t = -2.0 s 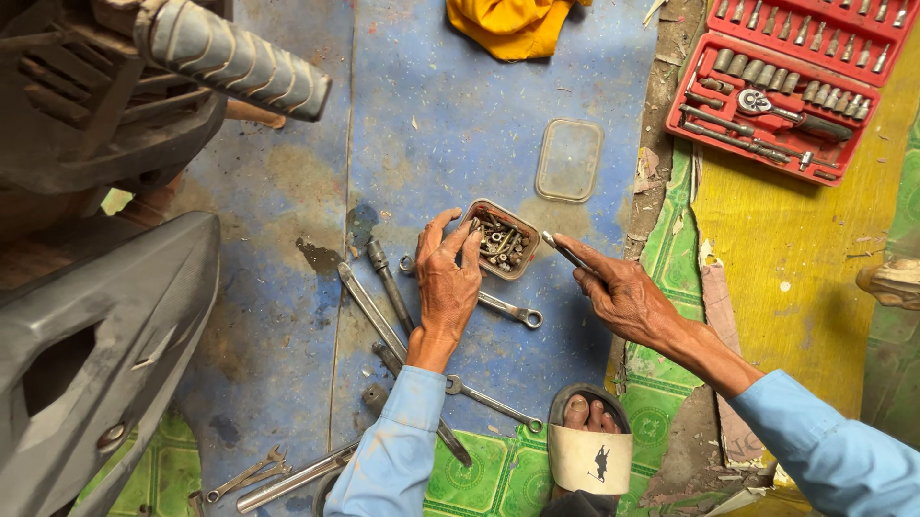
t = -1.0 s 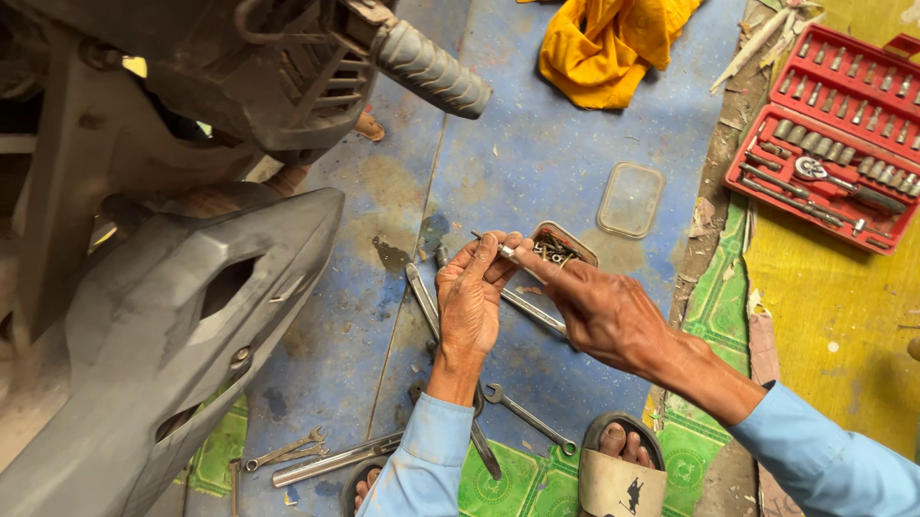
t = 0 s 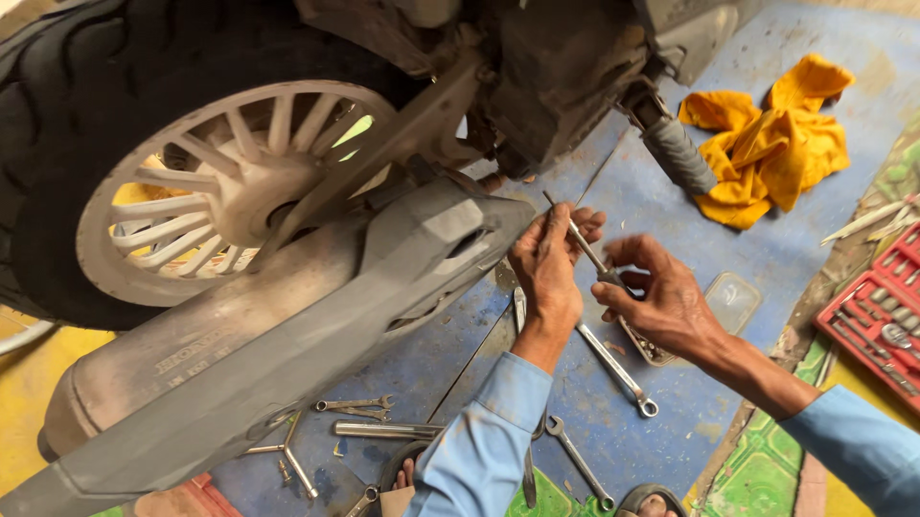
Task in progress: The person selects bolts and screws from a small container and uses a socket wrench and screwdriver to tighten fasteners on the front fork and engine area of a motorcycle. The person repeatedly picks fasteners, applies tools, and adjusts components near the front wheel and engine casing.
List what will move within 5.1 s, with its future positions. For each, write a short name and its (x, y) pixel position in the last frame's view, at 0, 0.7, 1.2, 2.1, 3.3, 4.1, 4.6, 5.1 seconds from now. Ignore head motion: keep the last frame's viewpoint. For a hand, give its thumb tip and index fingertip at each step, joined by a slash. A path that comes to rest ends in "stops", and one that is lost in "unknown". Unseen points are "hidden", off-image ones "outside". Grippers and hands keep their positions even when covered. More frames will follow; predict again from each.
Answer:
black-handled socket driver: (601, 269) (593, 230) (581, 224) (580, 216) (579, 218) (582, 221) (569, 220) (581, 225)
long thin metal bolt: (551, 200) (541, 181) (531, 178) (537, 176) (540, 176) hidden hidden hidden
left hand: (557, 206)/(573, 204) (560, 196)/(550, 182) (550, 218)/(527, 181) (571, 206)/(533, 182) (570, 209)/(535, 180) (567, 209)/(547, 190) (557, 205)/(571, 205) (565, 197)/(569, 199)
right hand: (595, 287)/(603, 257) (586, 237)/(587, 221) (574, 234)/(578, 213) (585, 224)/(583, 208) (586, 229)/(583, 213) (578, 224)/(588, 217) (595, 204)/(576, 243) (606, 239)/(614, 243)

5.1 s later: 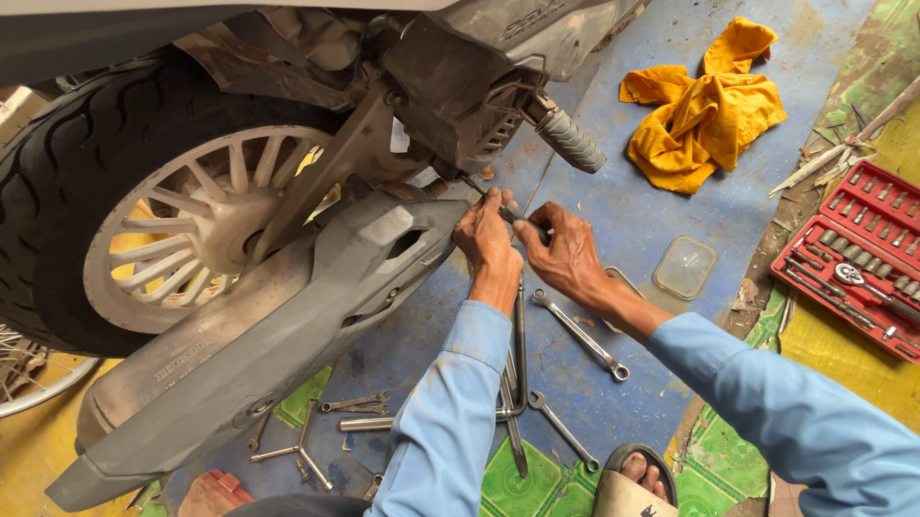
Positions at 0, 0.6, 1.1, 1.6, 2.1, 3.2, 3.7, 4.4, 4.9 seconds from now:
black-handled socket driver: (506, 214) (505, 220) (503, 219) (505, 209) (507, 212) (502, 212) (506, 217) (518, 220) (438, 169)
left hand: (491, 191)/(498, 192) (488, 196)/(495, 194) (484, 196)/(498, 193) (507, 208)/(507, 226) (468, 149)/(414, 108) (443, 148)/(403, 124) (437, 151)/(408, 125) (432, 155)/(405, 128) (430, 144)/(440, 160)
right hand: (521, 224)/(535, 227) (510, 239)/(533, 231) (522, 214)/(521, 236) (518, 214)/(530, 227) (505, 217)/(522, 217) (504, 204)/(509, 228) (496, 219)/(513, 233) (508, 223)/(521, 228) (453, 185)/(453, 180)

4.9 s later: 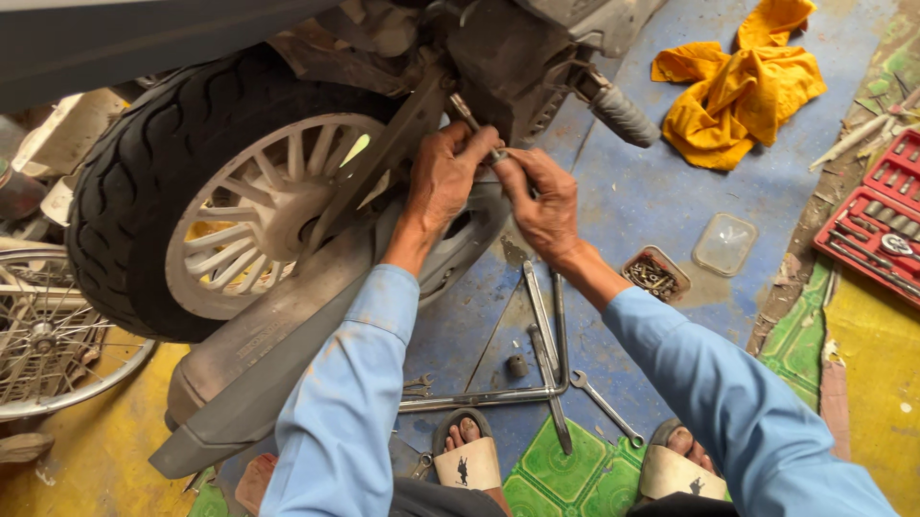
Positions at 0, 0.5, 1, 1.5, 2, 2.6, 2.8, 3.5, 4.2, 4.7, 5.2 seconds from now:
black-handled socket driver: (496, 149) (453, 157) (456, 157) stops
left hand: (490, 125)/(496, 141) (445, 105)/(460, 125) (450, 103)/(462, 124) stops

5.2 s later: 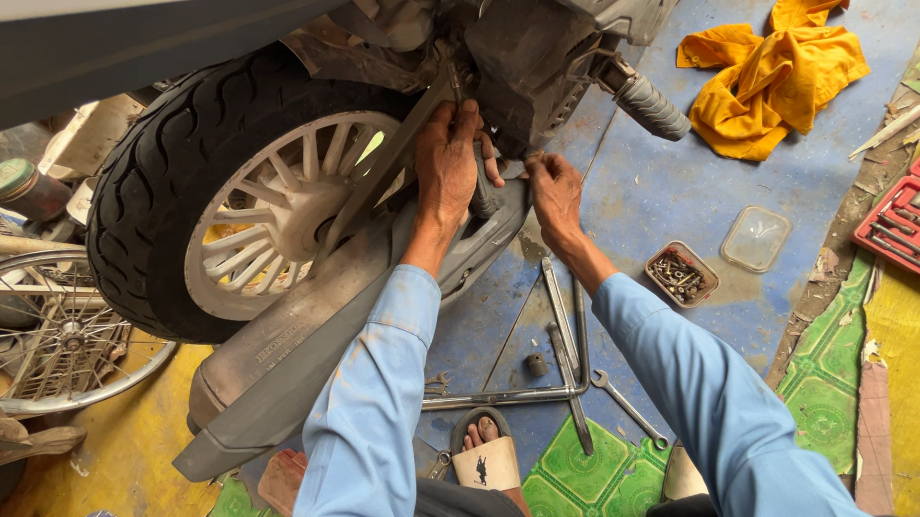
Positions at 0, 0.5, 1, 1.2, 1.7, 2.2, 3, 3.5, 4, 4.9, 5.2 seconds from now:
black-handled socket driver: (479, 155) (477, 155) (478, 157) (479, 164) (585, 230) (638, 279) (641, 267) (671, 315) (651, 310) (674, 305) (686, 297)
long thin metal bolt: (528, 157) (527, 152) (540, 162) (585, 175) (725, 263) (719, 318) (720, 308) (707, 299) (689, 301) (648, 255) (626, 249)
left hand: (472, 98)/(486, 122) (469, 100)/(484, 126) (470, 99)/(483, 124) (473, 107)/(485, 127) (612, 205)/(598, 216) (656, 280)/(649, 271) (670, 276)/(662, 274) (704, 307)/(701, 303) (684, 303)/(678, 306) (643, 260)/(650, 260) (621, 253)/(623, 252)
right hand: (530, 160)/(526, 161) (531, 152)/(523, 169) (559, 163)/(546, 174) (596, 179)/(598, 195) (739, 264)/(742, 271) (726, 327)/(732, 327) (726, 322)/(734, 314) (709, 315)/(715, 307) (700, 303)/(701, 294) (687, 323)/(685, 299) (699, 316)/(697, 292)

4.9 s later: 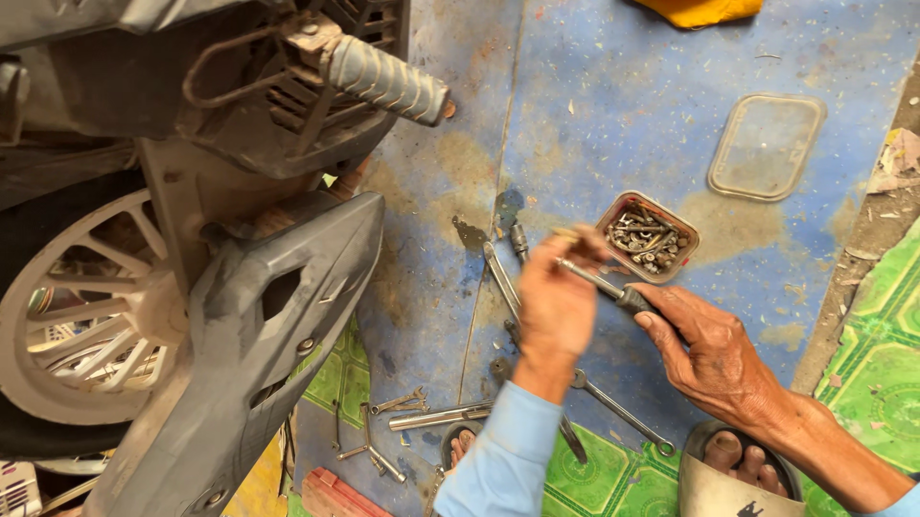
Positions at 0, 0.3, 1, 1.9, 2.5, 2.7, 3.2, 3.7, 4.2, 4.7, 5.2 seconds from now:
black-handled socket driver: (621, 294) (634, 281) (628, 275) (643, 301) (771, 281) (765, 280) (761, 281) (758, 306) (765, 300) (760, 281) (758, 268)
long thin metal bolt: (566, 234) (539, 230) (541, 232) (570, 244) (609, 261) (625, 271) (627, 273) (644, 250) hidden hidden hidden
left hand: (561, 243)/(572, 240) (532, 239)/(537, 235) (539, 239)/(544, 231) (568, 251)/(576, 242) (614, 270)/(616, 263) (627, 280)/(624, 264) (633, 284)/(628, 264) (639, 258)/(639, 247) (632, 259)/(622, 251) (647, 242)/(632, 232) (636, 234)/(629, 226)
right hand: (642, 317)/(637, 282) (656, 307)/(650, 271) (644, 302)/(641, 263) (658, 317)/(650, 294) (776, 301)/(784, 280) (773, 297)/(783, 274) (766, 297)/(779, 273) (770, 323)/(763, 311) (769, 316)/(774, 291) (767, 300)/(770, 265) (765, 288)/(773, 260)

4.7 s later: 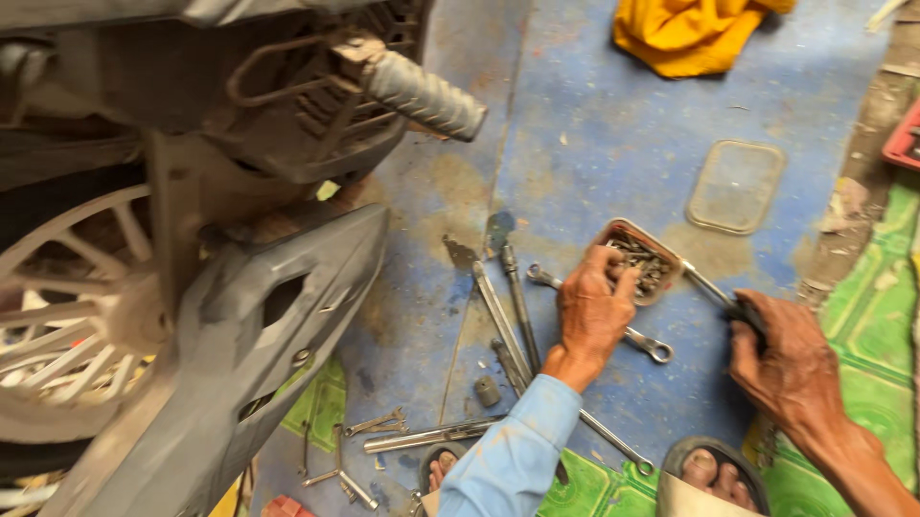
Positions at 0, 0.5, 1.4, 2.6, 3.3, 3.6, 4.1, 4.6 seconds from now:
black-handled socket driver: (733, 307) (730, 296) (716, 333) hidden hidden hidden hidden hidden
short metal bolt: hidden (618, 255) (571, 190) (582, 164) (578, 175) stops
left hand: (633, 267)/(619, 258) (623, 260)/(617, 252) (563, 193)/(561, 193) (575, 170)/(567, 175) (571, 178)/(563, 179) (570, 183)/(562, 183) stops
right hand: (739, 325)/(742, 293) (737, 314)/(744, 289) (703, 314)/(709, 299) (566, 203)/(557, 201) (532, 218)/(532, 211) (505, 211)/(508, 203) (493, 214)/(498, 206) (511, 228)/(517, 218)

